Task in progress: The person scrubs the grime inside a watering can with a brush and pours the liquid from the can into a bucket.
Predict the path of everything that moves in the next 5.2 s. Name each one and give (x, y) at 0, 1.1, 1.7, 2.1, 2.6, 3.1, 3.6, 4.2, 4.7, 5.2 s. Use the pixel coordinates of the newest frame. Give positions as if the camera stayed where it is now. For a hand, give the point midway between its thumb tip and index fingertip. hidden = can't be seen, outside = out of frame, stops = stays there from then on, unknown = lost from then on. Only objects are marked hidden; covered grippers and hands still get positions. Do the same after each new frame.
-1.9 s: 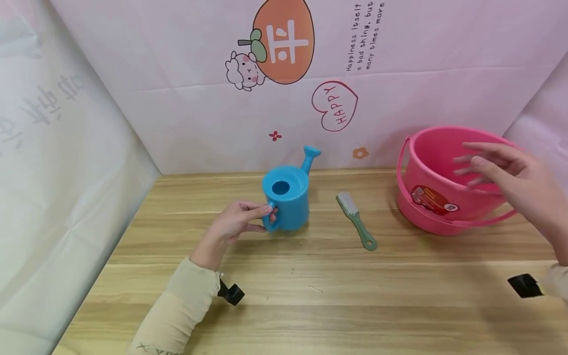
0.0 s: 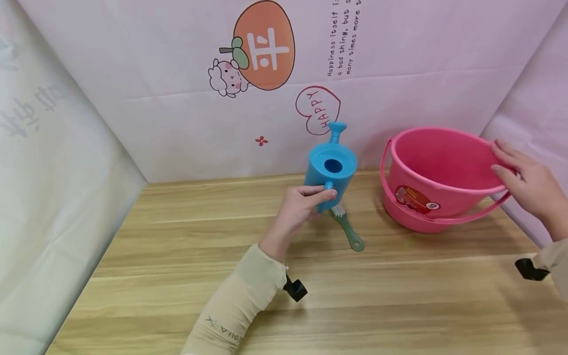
blue plastic watering can: (330, 176) (369, 159) (371, 147) (368, 144) (370, 140) (374, 135) (377, 133) (382, 132) (387, 131) (391, 130)
left hand: (339, 190) (384, 177) (391, 166) (394, 164) (401, 174) stops

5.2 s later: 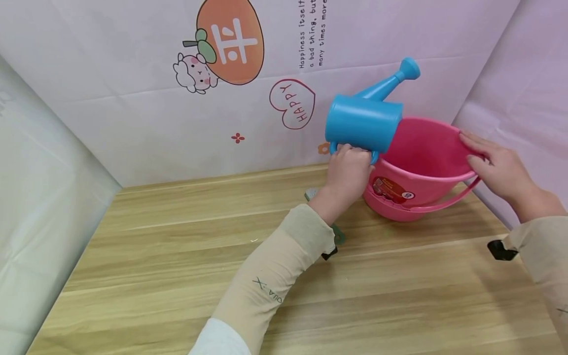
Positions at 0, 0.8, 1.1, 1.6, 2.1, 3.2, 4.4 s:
blue plastic watering can: (365, 121) (367, 121) (369, 121) (372, 122) (379, 123) (382, 123) (389, 120)

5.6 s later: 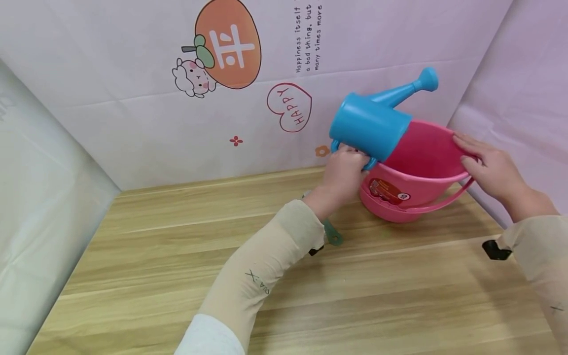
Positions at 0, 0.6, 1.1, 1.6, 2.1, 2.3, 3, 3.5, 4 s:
blue plastic watering can: (371, 126) (354, 129) (339, 131) (311, 139) (282, 158) (275, 164) (250, 188) (241, 202) (239, 207)
left hand: (376, 168) (371, 170) (360, 164) (333, 169) (303, 183) (293, 187) (263, 206) (254, 218) (253, 223)
right hand: (465, 145) (463, 145) (464, 144) (463, 143) (463, 142) (461, 141) (446, 144) (422, 148) (391, 157)

